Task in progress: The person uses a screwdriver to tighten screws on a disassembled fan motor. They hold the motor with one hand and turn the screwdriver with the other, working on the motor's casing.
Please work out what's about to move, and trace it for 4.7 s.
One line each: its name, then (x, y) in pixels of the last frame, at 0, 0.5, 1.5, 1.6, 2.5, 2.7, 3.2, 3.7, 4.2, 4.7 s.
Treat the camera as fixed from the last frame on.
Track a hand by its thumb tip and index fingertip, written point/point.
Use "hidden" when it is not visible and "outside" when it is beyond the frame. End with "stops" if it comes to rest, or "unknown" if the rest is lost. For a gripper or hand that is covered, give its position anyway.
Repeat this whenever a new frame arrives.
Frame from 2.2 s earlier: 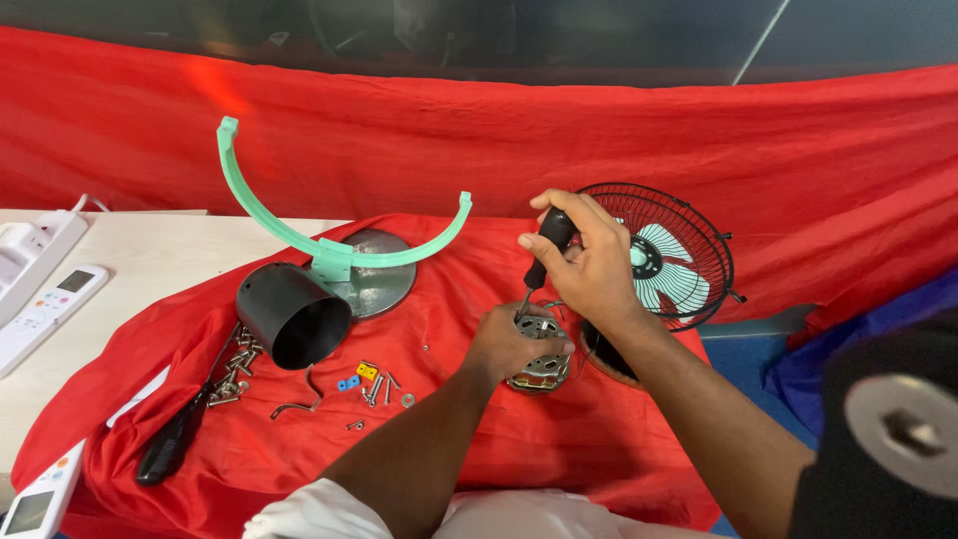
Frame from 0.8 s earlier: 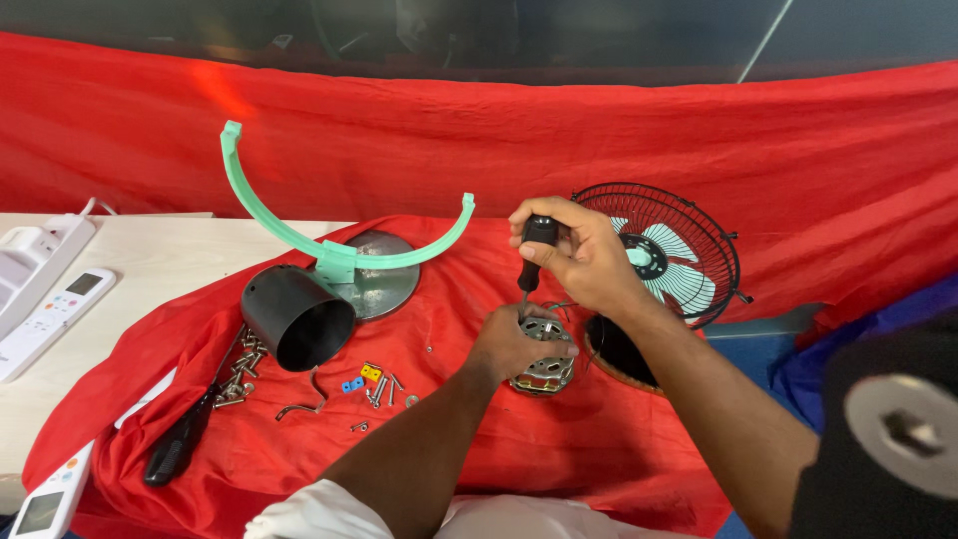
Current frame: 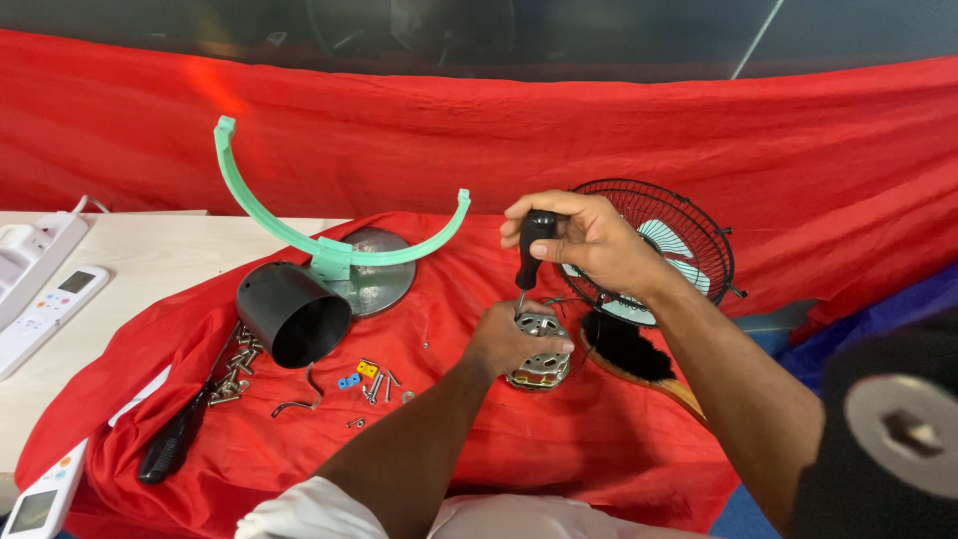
right hand: (532, 251)/(512, 217) (518, 233)/(532, 203) (535, 224)/(530, 210) (540, 235)/(521, 203) (539, 229)/(519, 192) (526, 240)/(518, 205) (533, 234)/(516, 196) (529, 231)/(536, 208) (526, 249)/(512, 212) (531, 233)/(513, 196)

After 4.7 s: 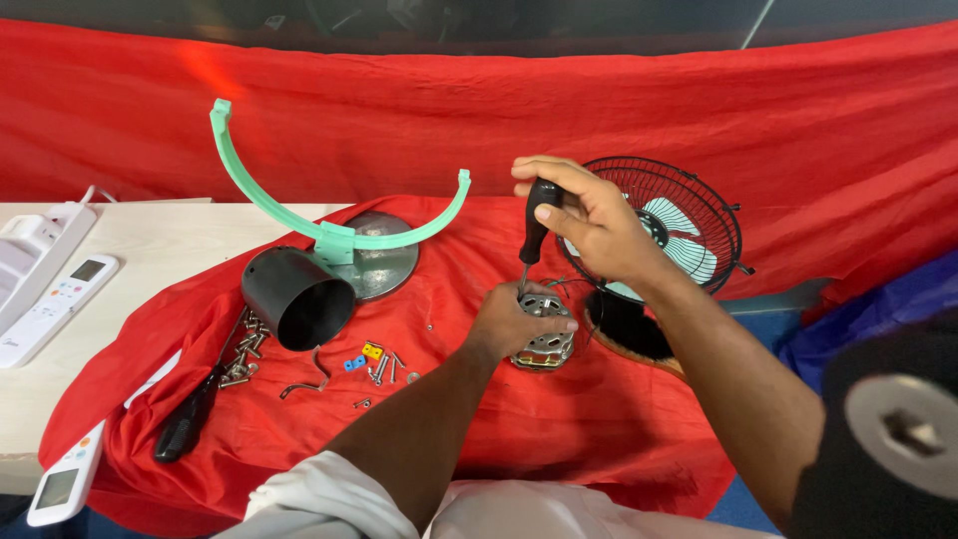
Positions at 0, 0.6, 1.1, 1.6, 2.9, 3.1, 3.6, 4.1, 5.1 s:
right hand: (536, 213)/(517, 175) (521, 211)/(531, 182) (526, 215)/(530, 174) (539, 206)/(522, 176) (519, 209)/(525, 191) (520, 204)/(528, 179) (520, 226)/(518, 186) (541, 209)/(534, 156) (537, 210)/(526, 167)

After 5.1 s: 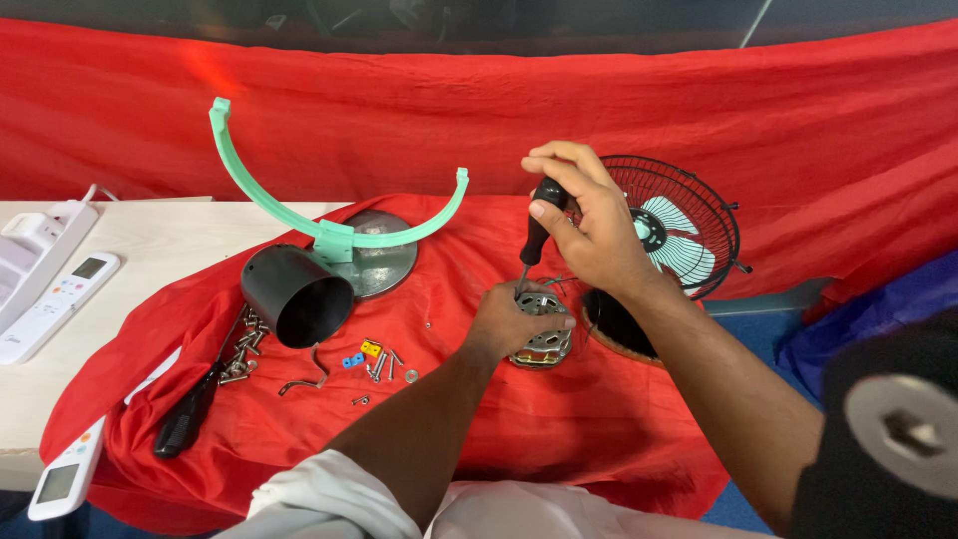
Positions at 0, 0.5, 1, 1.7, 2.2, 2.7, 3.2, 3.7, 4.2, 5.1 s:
black-handled screwdriver: (536, 240) (531, 244) (533, 241) (535, 244) (533, 239) (524, 244) (521, 240) (514, 242) (526, 243) (513, 238)
right hand: (535, 207)/(524, 164) (521, 222)/(519, 170) (510, 219)/(521, 173) (510, 229)/(528, 182) (527, 217)/(517, 171) (524, 225)/(510, 173) (501, 218)/(502, 185) (505, 227)/(497, 178) (521, 226)/(517, 187) (505, 213)/(501, 176)

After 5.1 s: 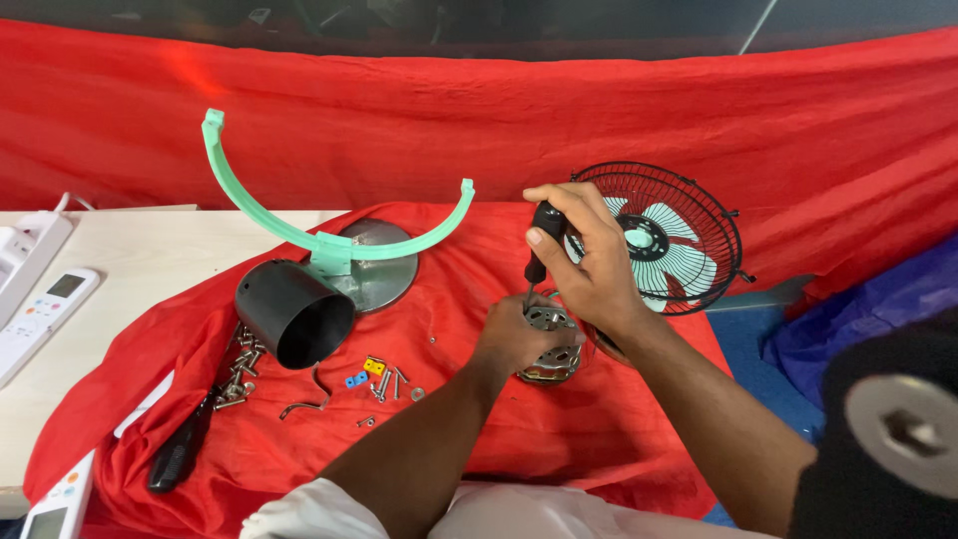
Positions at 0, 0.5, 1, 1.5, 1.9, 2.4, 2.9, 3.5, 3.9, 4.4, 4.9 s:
right hand: (530, 233)/(528, 195) (524, 249)/(521, 210) (525, 243)/(541, 203) (536, 262)/(539, 209) (543, 248)/(549, 199) (534, 258)/(524, 215) (543, 240)/(532, 198) (535, 232)/(539, 199) (535, 242)/(532, 201) (544, 227)/(536, 183) (511, 235)/(518, 205)

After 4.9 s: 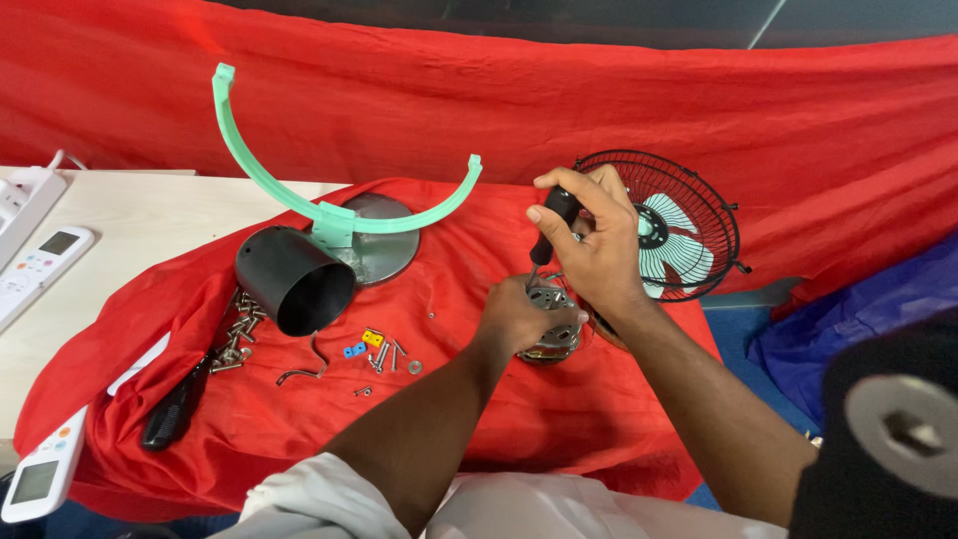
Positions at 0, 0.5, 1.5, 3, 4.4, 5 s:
right hand: (532, 212)/(541, 182) (558, 213)/(544, 171) (556, 219)/(547, 175) (551, 215)/(539, 177) (536, 217)/(548, 186) (580, 219)/(560, 193)

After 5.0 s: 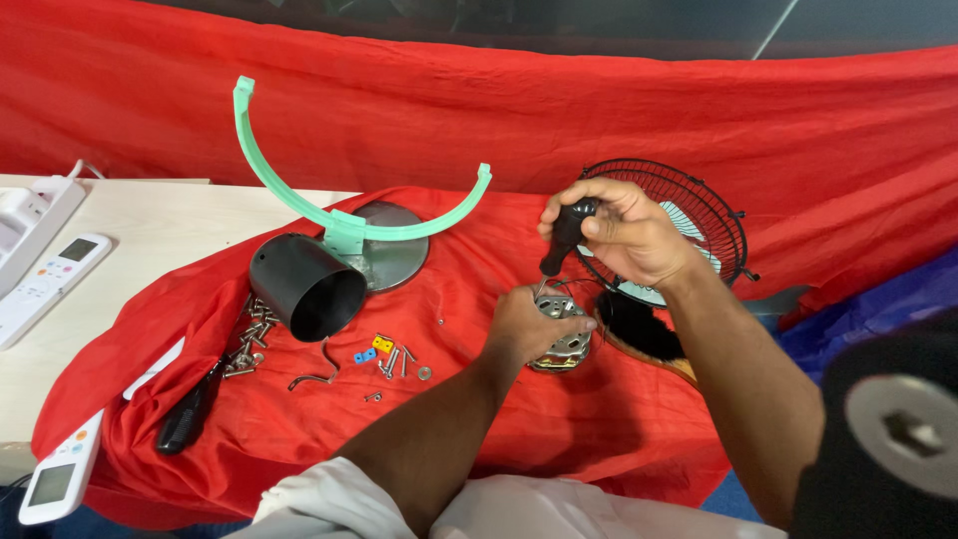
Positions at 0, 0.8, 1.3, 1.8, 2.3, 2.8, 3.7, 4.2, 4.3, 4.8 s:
black-handled screwdriver: (560, 250) (563, 253) (563, 248) (557, 254) (555, 257) (576, 257) (609, 298) (576, 309) stops
left hand: (591, 328)/(564, 311) (591, 327)/(562, 310) (590, 332)/(563, 315) (587, 327)/(559, 311) (586, 322)/(557, 309) (579, 326)/(544, 287) (573, 346)/(496, 300) (572, 395)/(512, 340) (571, 402)/(511, 346) (565, 408)/(545, 385)
right hand: (586, 226)/(566, 200) (571, 235)/(550, 199) (545, 218)/(557, 187) (552, 225)/(546, 201) (572, 231)/(549, 186) (561, 214)/(582, 164) (577, 248)/(574, 219) (557, 270)/(542, 274) (560, 281)/(549, 270) (535, 353)/(563, 297)

